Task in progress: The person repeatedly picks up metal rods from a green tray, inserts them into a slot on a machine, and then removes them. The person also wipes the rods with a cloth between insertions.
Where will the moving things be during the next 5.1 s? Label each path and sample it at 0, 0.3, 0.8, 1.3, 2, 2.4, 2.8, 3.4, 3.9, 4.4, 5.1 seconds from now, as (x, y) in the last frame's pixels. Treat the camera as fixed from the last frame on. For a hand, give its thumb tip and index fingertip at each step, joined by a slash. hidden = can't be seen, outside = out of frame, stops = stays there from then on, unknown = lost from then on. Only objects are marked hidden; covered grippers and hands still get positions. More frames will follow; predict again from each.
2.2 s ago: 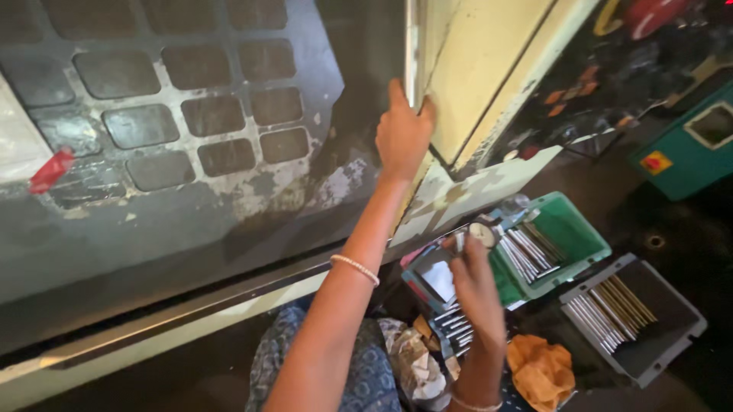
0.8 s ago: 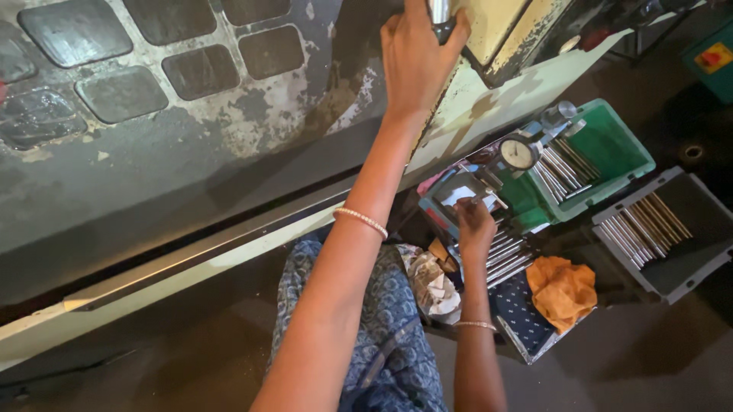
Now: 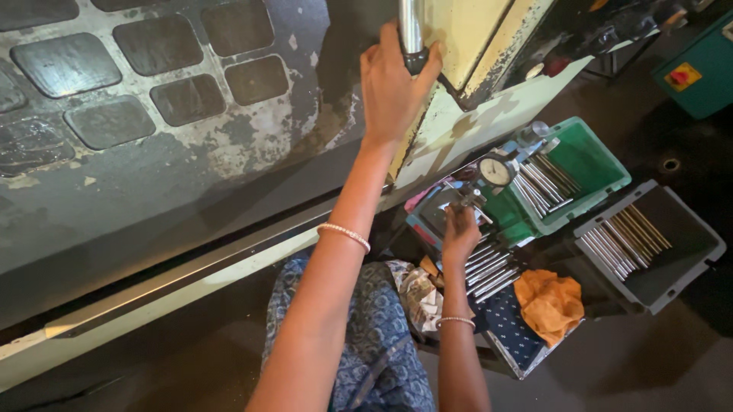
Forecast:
polished steel rod: (470, 207) (473, 206) (474, 205) (487, 197) (381, 274) (382, 250) (336, 268) (339, 272) (389, 262) (362, 256) (352, 289)
small flat metal snap gauge: hidden hidden hidden (484, 191) (374, 263) (348, 270) (329, 276) (332, 270) (312, 263) (313, 268) (326, 267)
left hand: (439, 48)/(408, 25) (442, 49)/(409, 25) (440, 46)/(408, 22) (435, 72)/(411, 25) (356, 255)/(360, 240) (342, 262)/(347, 273) (316, 260)/(329, 257) (322, 257)/(334, 263) (300, 248)/(314, 259) (283, 253)/(302, 247) (306, 258)/(325, 264)
right hand: (448, 207)/(453, 202) (451, 202)/(457, 196) (451, 197)/(458, 191) (477, 194)/(490, 188) (384, 280)/(387, 264) (363, 262)/(361, 267) (343, 275)/(343, 267) (335, 283)/(327, 260) (366, 266)/(377, 277) (338, 267)/(336, 266) (345, 297)/(346, 263)

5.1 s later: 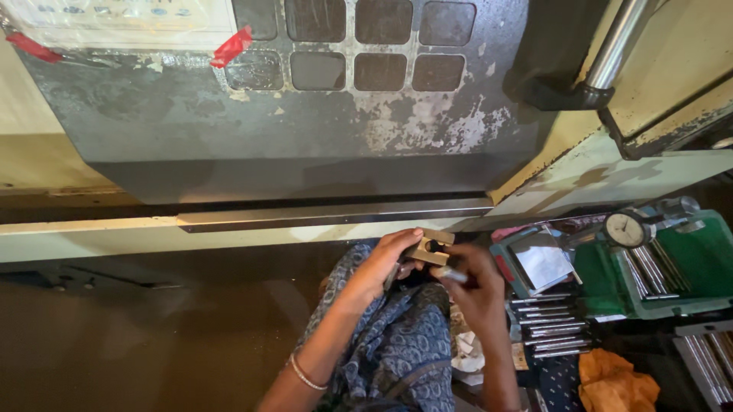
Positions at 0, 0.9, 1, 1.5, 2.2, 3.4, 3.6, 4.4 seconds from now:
polished steel rod: (454, 275) (458, 249) (456, 248) (450, 242) (436, 239) (447, 234) (448, 235) (446, 243)
small flat metal snap gauge: (431, 247) (445, 243) (444, 242) (437, 236) (429, 233) (432, 234) (434, 233) (440, 242)
left hand: (416, 233)/(428, 245) (440, 217)/(447, 241) (439, 217)/(443, 242) (429, 213)/(432, 241) (425, 211)/(429, 236) (423, 211)/(435, 231) (426, 211)/(434, 234) (438, 219)/(440, 242)
right hand: (443, 280)/(458, 249) (462, 271)/(468, 254) (461, 270)/(468, 254) (456, 260)/(464, 243) (445, 254)/(435, 246) (456, 247)/(450, 238) (450, 247)/(450, 233) (453, 253)/(449, 264)

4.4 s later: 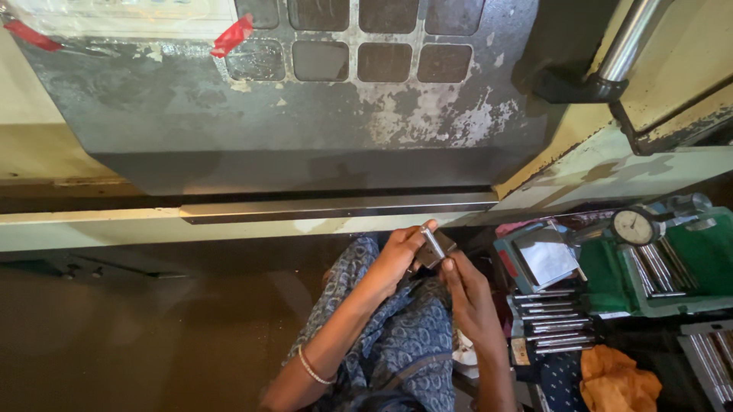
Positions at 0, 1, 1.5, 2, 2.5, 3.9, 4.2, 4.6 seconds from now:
polished steel rod: (439, 251) (558, 251) (574, 267) (575, 264) (580, 265) (579, 261) (582, 262) (608, 286)
small flat metal snap gauge: (434, 248) (375, 259) (395, 261) (406, 272) (419, 279) (445, 283) stops
left hand: (432, 225)/(435, 248) (383, 227)/(390, 232) (392, 237)/(396, 242) (395, 244)/(407, 251) (413, 250)/(420, 260) (448, 256)/(449, 256) (451, 255)/(452, 253) (450, 255)/(455, 254)
right hand: (446, 262)/(442, 273) (540, 254)/(544, 250) (544, 268)/(551, 264) (551, 262)/(557, 260) (559, 255)/(563, 255) (560, 253)/(566, 253) (561, 252)/(568, 253) (606, 290)/(592, 278)

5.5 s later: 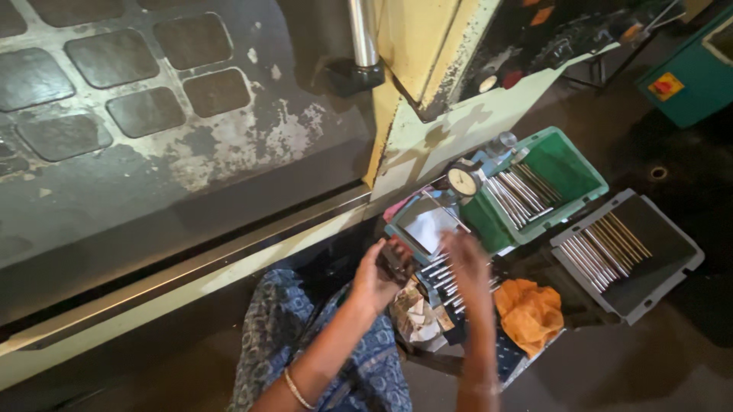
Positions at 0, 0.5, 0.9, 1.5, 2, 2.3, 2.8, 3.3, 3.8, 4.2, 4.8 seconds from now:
small flat metal snap gauge: (395, 262) (434, 225) (445, 200) (440, 206) stops
dull steel rod: hidden hidden hidden hidden (460, 267) (401, 290) (316, 308) (328, 240) (323, 221) (363, 216) (366, 248)
left hand: (382, 238)/(393, 241) (391, 252)/(393, 239) (365, 253)/(368, 244) (361, 271)/(366, 264) (403, 294)/(394, 256) (392, 307)/(397, 280) (281, 306)/(304, 305) (124, 115)/(102, 85) (259, 24)/outside outside (380, 9)/(367, 1)
right hand: (447, 241)/(441, 232) (436, 233)/(442, 221) (437, 201)/(443, 188) (451, 222)/(467, 238) (482, 272)/(474, 270) (413, 267)/(393, 262) (351, 272)/(327, 302) (316, 213)/(317, 204) (310, 195)/(308, 188) (366, 200)/(354, 199) (360, 229)/(355, 228)

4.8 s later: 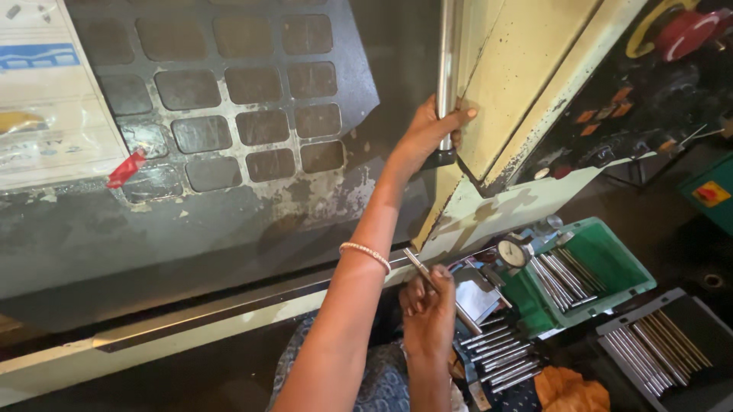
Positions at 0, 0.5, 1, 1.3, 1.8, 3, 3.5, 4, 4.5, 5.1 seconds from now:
dull steel rod: (442, 291) (450, 303) (445, 298) (443, 284) (441, 280) (456, 282) (446, 270) (446, 268) stops
left hand: (480, 110)/(467, 103) (479, 110)/(466, 105) (478, 113)/(466, 103) (479, 108)/(466, 100) (477, 109)/(465, 100) (477, 114)/(468, 108) (475, 111)/(467, 107) (476, 110)/(471, 103) (476, 108)/(474, 100) (462, 94)/(468, 100)
right hand: (439, 273)/(433, 272) (448, 285)/(445, 286) (438, 282)/(439, 283) (436, 269)/(438, 270) (435, 265)/(436, 260) (470, 269)/(453, 266) (459, 261)/(452, 260) (458, 262)/(443, 262) stops

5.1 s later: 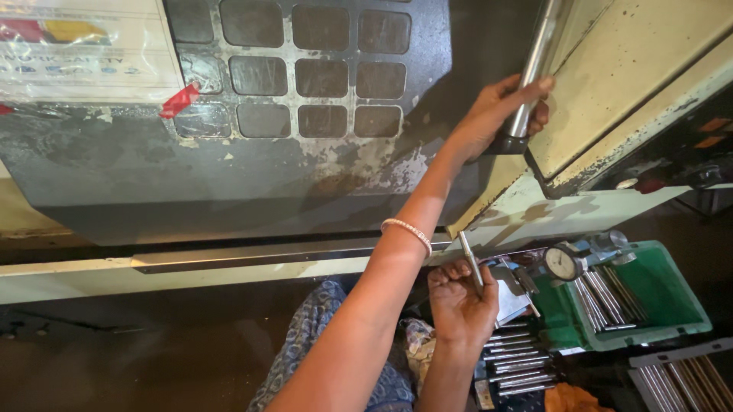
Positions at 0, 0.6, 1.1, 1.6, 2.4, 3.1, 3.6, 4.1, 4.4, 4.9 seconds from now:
left hand: (547, 83)/(550, 92) (526, 75)/(548, 97) (533, 87)/(549, 91) (531, 79)/(546, 92) (529, 72)/(543, 93) (522, 65)/(542, 97) (522, 84)/(544, 88) (520, 83)/(543, 88) (525, 84)/(545, 88) (529, 73)/(541, 88)
right hand: (489, 269)/(477, 269) (487, 270)/(474, 268) (481, 271)/(466, 272) stops

